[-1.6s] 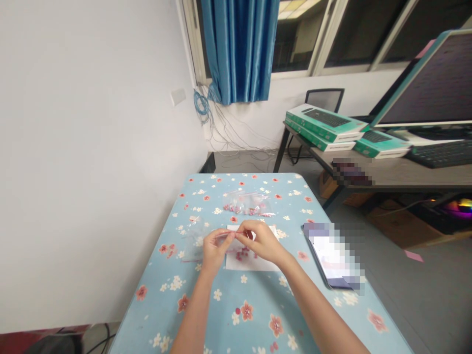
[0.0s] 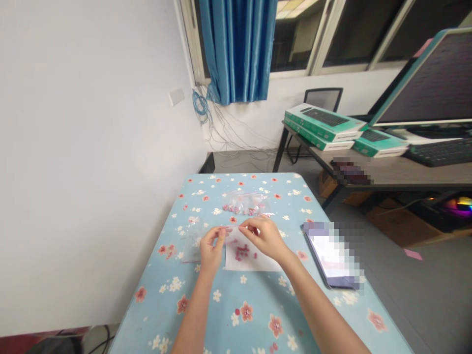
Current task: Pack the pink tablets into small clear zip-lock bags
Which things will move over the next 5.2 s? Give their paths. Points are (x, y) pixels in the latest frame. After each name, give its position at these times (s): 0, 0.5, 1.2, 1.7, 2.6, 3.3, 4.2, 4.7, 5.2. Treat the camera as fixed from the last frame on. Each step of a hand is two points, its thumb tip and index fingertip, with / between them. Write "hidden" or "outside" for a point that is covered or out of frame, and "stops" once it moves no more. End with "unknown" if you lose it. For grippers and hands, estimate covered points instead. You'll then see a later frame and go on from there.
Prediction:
small clear zip-lock bag: (234, 235) (233, 236) (234, 236) (235, 232) (226, 204) stops
small clear zip-lock bag: (191, 248) (191, 248) (191, 248) (191, 248) hidden (206, 237) (219, 226) (231, 229) (229, 230)
left hand: (225, 229)/(228, 230) (229, 233)/(228, 233) (227, 231)/(233, 231) (229, 230)/(226, 225) (223, 205)/(222, 200) (194, 238)/(200, 228) (223, 230)/(208, 214) (240, 233)/(222, 214) (236, 231)/(224, 216)
right hand: (240, 228)/(241, 233) (236, 232)/(239, 238) (240, 230)/(242, 236) (245, 221)/(245, 214) (229, 204)/(227, 201) (220, 235)/(217, 228) (232, 220)/(230, 221) (238, 226)/(239, 230) (239, 222)/(239, 227)

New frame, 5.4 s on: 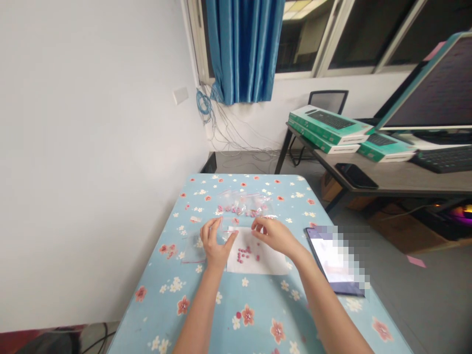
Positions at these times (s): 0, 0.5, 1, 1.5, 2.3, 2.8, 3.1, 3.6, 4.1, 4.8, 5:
pink tablet: (258, 244) (258, 243) (251, 221) (237, 224) hidden hidden hidden hidden hidden hidden hidden
pink tablet: hidden hidden hidden hidden (249, 249) (247, 248) (247, 247) (241, 223) (234, 223) hidden hidden
left hand: (233, 230)/(221, 218) (231, 228)/(224, 219) (239, 233)/(230, 219) (239, 233)/(232, 220) (236, 230)/(226, 218) (236, 230)/(226, 218) (236, 230)/(226, 218) (238, 231)/(227, 218) (236, 230)/(228, 219) (237, 230)/(224, 217) (237, 230)/(224, 217)
right hand: (254, 233)/(252, 232) (263, 245)/(259, 244) (251, 222)/(250, 223) (239, 228)/(237, 227) (254, 252)/(252, 245) (252, 246)/(244, 246) (253, 246)/(247, 247) (242, 223)/(241, 223) (236, 224)/(233, 223) (256, 254)/(256, 249) (261, 255)/(256, 255)

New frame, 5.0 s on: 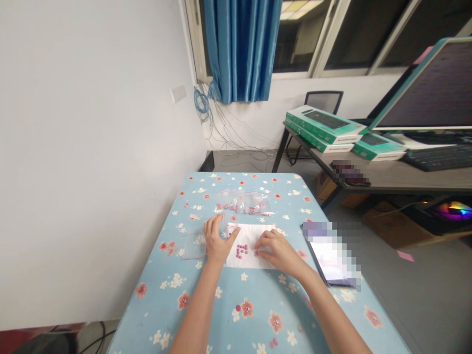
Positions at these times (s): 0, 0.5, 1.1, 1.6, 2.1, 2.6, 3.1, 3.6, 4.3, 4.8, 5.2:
pink tablet: (256, 253) (255, 252) (239, 220) (234, 220) hidden hidden hidden hidden hidden hidden hidden
pink tablet: hidden hidden hidden hidden (253, 253) (254, 251) (251, 242) (240, 220) (234, 222) hidden hidden
right hand: (259, 251)/(255, 251) (257, 252)/(253, 253) (239, 220)/(240, 222) (235, 221)/(235, 222) (253, 232)/(252, 231) (255, 254)/(252, 252) (252, 243)/(251, 243) (239, 220)/(240, 222) (235, 222)/(234, 223) (250, 227)/(248, 227) (250, 243)/(246, 242)

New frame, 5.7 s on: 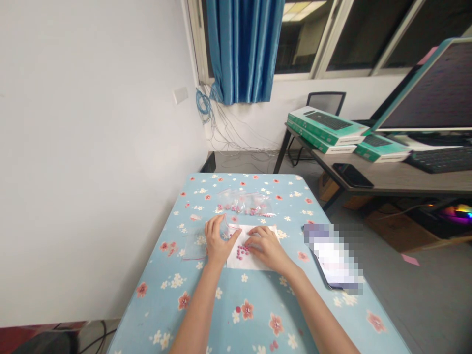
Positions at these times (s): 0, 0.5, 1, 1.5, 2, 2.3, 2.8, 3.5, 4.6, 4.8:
pink tablet: (247, 246) (249, 237) (242, 218) (234, 220) hidden hidden hidden hidden hidden hidden
pink tablet: hidden hidden hidden hidden (247, 254) (247, 254) (247, 253) (246, 221) hidden hidden
right hand: (249, 247)/(244, 247) (251, 237)/(249, 238) (243, 220)/(242, 221) (237, 221)/(234, 221) (248, 230)/(246, 229) (247, 254)/(249, 249) (247, 255)/(248, 253) (247, 223)/(247, 223) (248, 220)/(246, 219) (250, 234)/(245, 233)

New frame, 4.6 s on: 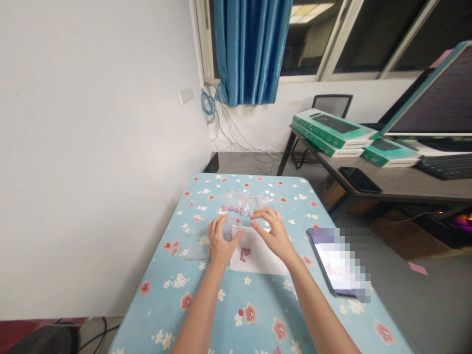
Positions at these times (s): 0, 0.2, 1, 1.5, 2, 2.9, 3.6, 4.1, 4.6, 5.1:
small clear zip-lock bag: (232, 231) (231, 231) (231, 231) (232, 232) (232, 231) (232, 232) (235, 232) (239, 231) (239, 229) (244, 235)
pink tablet: hidden (248, 250) (248, 248) (253, 225) (237, 221) hidden hidden hidden hidden hidden
left hand: (240, 229)/(228, 217) (240, 229)/(228, 217) (240, 229)/(228, 216) (241, 230)/(229, 217) (240, 229)/(229, 216) (241, 230)/(228, 217) (229, 223)/(230, 224) (230, 221)/(231, 224) (231, 217)/(232, 225) (246, 224)/(245, 228)
right hand: (252, 222)/(250, 221) (253, 236)/(248, 235) (249, 250)/(247, 250) (254, 226)/(254, 226) (241, 222)/(239, 223) (241, 232)/(241, 221) (244, 224)/(242, 231) (247, 218)/(247, 229) (249, 217)/(249, 229) (247, 223)/(247, 231)

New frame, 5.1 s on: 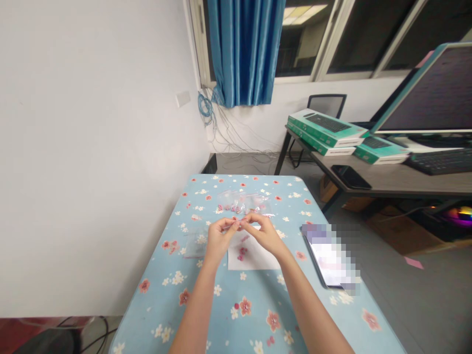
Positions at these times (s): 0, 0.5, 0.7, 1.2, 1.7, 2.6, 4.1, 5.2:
small clear zip-lock bag: (239, 232) (240, 233) (240, 235) (244, 238) (242, 239) (247, 237) (218, 205) (222, 204)
left hand: (240, 222)/(240, 225) (239, 223)/(242, 224) (238, 227)/(242, 228) (242, 232)/(243, 232) (239, 231)/(242, 238) (237, 231)/(239, 241) (214, 196)/(211, 200) (185, 249)/(183, 241)
right hand: (241, 221)/(241, 229) (244, 222)/(242, 228) (243, 225)/(242, 230) (245, 227)/(243, 234) (242, 227)/(242, 235) (252, 222)/(254, 231) (227, 207)/(226, 210) (206, 254)/(209, 246)

